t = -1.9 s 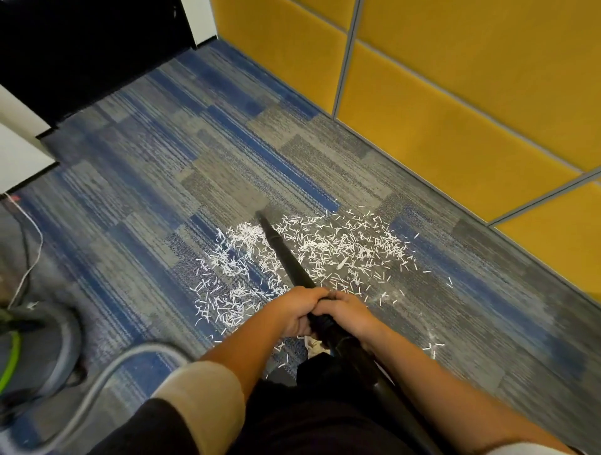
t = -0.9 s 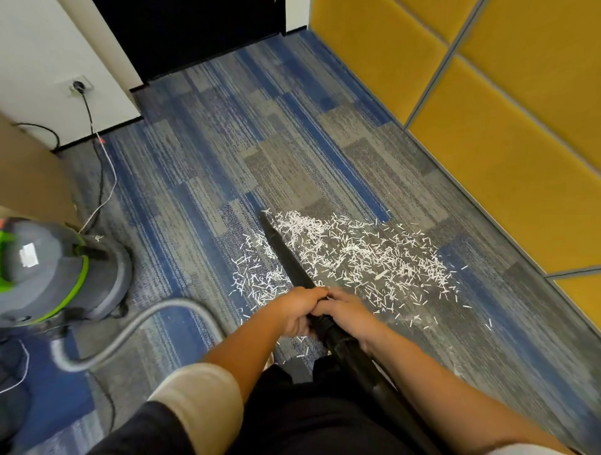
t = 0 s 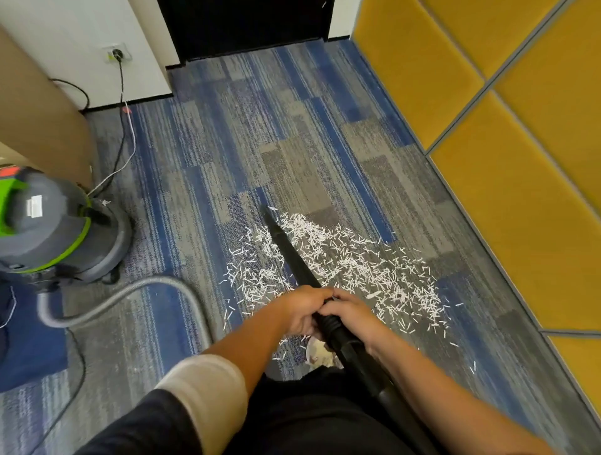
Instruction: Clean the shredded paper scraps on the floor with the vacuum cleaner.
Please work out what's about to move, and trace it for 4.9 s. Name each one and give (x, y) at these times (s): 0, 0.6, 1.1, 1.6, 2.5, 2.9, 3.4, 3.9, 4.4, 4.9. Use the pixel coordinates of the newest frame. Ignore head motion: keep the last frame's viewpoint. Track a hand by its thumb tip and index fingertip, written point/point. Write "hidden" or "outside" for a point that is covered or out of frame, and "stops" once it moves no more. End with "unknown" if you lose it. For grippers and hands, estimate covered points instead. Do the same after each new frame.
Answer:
black vacuum wand with crevice nozzle: (327, 321) (321, 327) (270, 351) (284, 386) (274, 407) (199, 413) (185, 407) (162, 406) (165, 420) (175, 437)
left hand: (332, 294)/(338, 307) (329, 302)/(335, 313) (285, 324)/(289, 335) (298, 358)/(305, 371) (283, 380)/(291, 393) (218, 393)/(214, 409) (202, 386)/(193, 385) (177, 384)/(162, 410) (182, 394)/(179, 353) (189, 412)/(186, 381)
right hand: (317, 315)/(315, 300) (314, 320)/(312, 306) (262, 344)/(262, 325) (278, 381)/(276, 362) (261, 400)/(262, 372) (190, 404)/(197, 383) (164, 401)/(181, 377) (153, 399)/(168, 356) (159, 413)/(156, 375) (166, 433)/(172, 386)

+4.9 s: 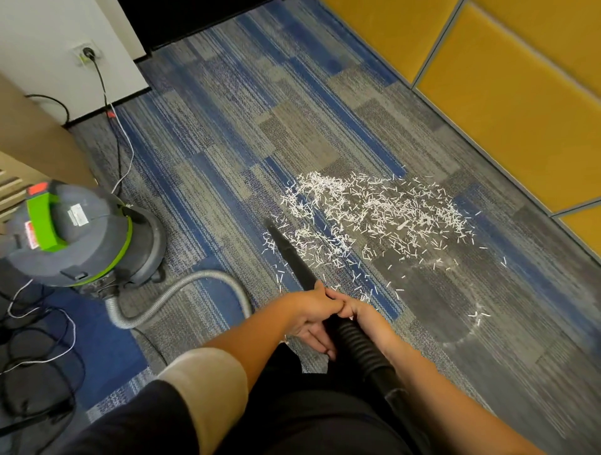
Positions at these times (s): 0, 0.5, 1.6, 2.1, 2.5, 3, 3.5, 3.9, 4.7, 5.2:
black vacuum wand with crevice nozzle: (338, 325) (343, 326) (348, 310) (348, 305) (364, 313) (401, 307) (395, 307) (412, 302) (411, 290) (395, 304)
left hand: (345, 300)/(319, 291) (350, 300)/(323, 287) (327, 295)/(331, 276) (335, 303)/(340, 287) (350, 318)/(354, 299) (386, 309)/(387, 291) (384, 312)/(382, 291) (395, 308)/(397, 287) (396, 294)/(397, 275) (383, 310)/(381, 288)
right hand: (334, 320)/(317, 292) (341, 321)/(322, 295) (357, 319)/(334, 293) (342, 307)/(335, 282) (362, 316)/(351, 295) (404, 307)/(388, 284) (400, 307)/(383, 287) (423, 302)/(395, 280) (414, 290)/(396, 271) (399, 306)/(382, 285)

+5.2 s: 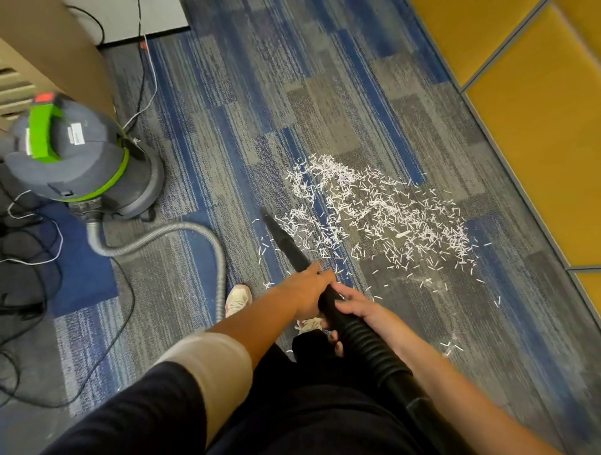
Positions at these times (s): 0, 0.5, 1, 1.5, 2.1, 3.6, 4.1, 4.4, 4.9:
black vacuum wand with crevice nozzle: (332, 304) (340, 317) (349, 318) (329, 317) (290, 344) (312, 328) (319, 316) (322, 298) (307, 265)
left hand: (322, 307)/(329, 284) (333, 319)/(334, 294) (342, 324)/(344, 297) (322, 322)/(329, 296) (286, 354)/(300, 322) (305, 339)/(322, 305) (307, 326)/(325, 303) (312, 303)/(325, 285) (293, 266)/(321, 245)
right hand: (329, 306)/(325, 280) (338, 321)/(326, 293) (348, 322)/(336, 294) (326, 321)/(320, 290) (280, 352)/(287, 313) (312, 330)/(315, 297) (317, 316)/(321, 285) (319, 295)/(323, 268) (301, 257)/(304, 241)

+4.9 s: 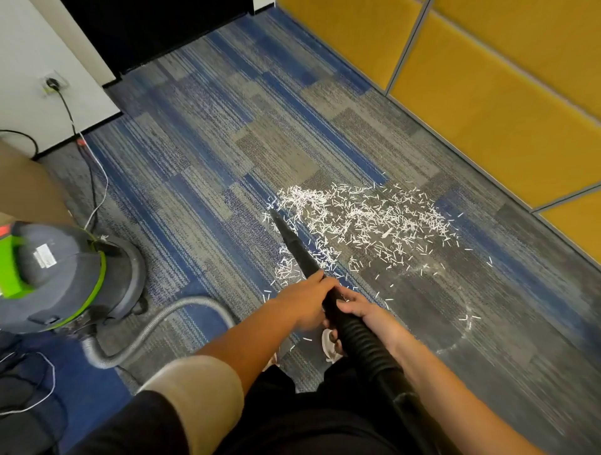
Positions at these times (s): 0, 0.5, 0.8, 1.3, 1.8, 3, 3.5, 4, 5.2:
black vacuum wand with crevice nozzle: (335, 310) (325, 302) (345, 287) (355, 277) (367, 259) (385, 247) (367, 251) (376, 241) (363, 277)
left hand: (322, 315)/(339, 285) (317, 307)/(327, 285) (337, 290)/(345, 272) (346, 281)/(355, 262) (355, 258)/(366, 240) (374, 257)/(393, 233) (358, 252)/(376, 233) (363, 247)/(385, 227) (362, 260)/(367, 261)
right hand: (330, 306)/(324, 288) (318, 301)/(308, 285) (339, 285)/(337, 278) (351, 273)/(343, 269) (361, 252)/(357, 249) (378, 244)/(374, 244) (354, 247)/(345, 219) (365, 237)/(361, 224) (352, 274)/(349, 260)

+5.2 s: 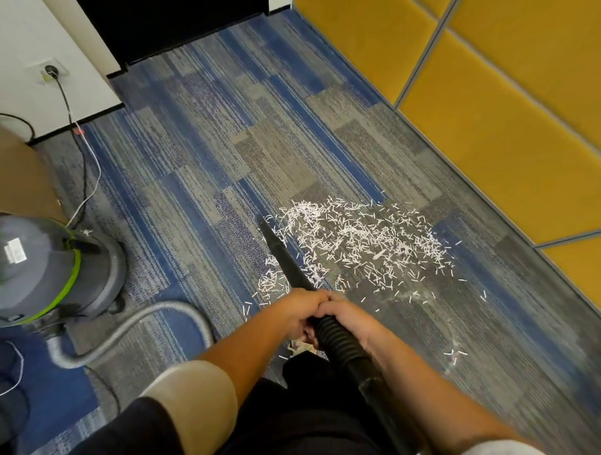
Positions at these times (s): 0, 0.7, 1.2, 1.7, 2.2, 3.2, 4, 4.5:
black vacuum wand with crevice nozzle: (324, 325) (316, 359) (321, 362) (338, 333) (358, 318) (362, 307) (358, 325) (385, 325)
left hand: (326, 305)/(330, 308) (318, 336)/(320, 344) (323, 343)/(323, 348) (339, 314)/(336, 322) (359, 299)/(355, 307) (363, 290)/(349, 289) (359, 311)/(353, 318) (390, 308)/(383, 310)
right hand: (313, 320)/(311, 304) (303, 356)/(303, 327) (308, 358)/(308, 326) (324, 327)/(320, 303) (346, 312)/(343, 286) (351, 302)/(349, 303) (347, 322)/(347, 319) (375, 319)/(375, 312)

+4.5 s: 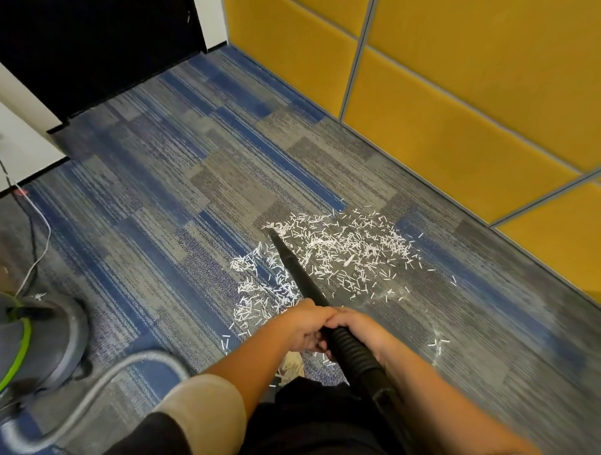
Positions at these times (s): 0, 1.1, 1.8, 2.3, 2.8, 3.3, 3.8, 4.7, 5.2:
black vacuum wand with crevice nozzle: (334, 334) (332, 316) (336, 323) (336, 321) (319, 308) (325, 289) (378, 284) (385, 283) (398, 280)
left hand: (337, 315)/(331, 319) (331, 297)/(321, 298) (335, 304)/(327, 303) (336, 301)/(326, 301) (318, 288)/(309, 289) (327, 271)/(312, 263) (376, 264)/(364, 261) (385, 266)/(372, 265) (398, 260)/(384, 260)
right hand: (324, 330)/(322, 323) (319, 312)/(316, 299) (325, 319)/(321, 309) (324, 316)/(319, 305) (306, 303)/(304, 294) (316, 282)/(316, 260) (370, 274)/(365, 256) (377, 276)/(369, 256) (390, 272)/(384, 253)

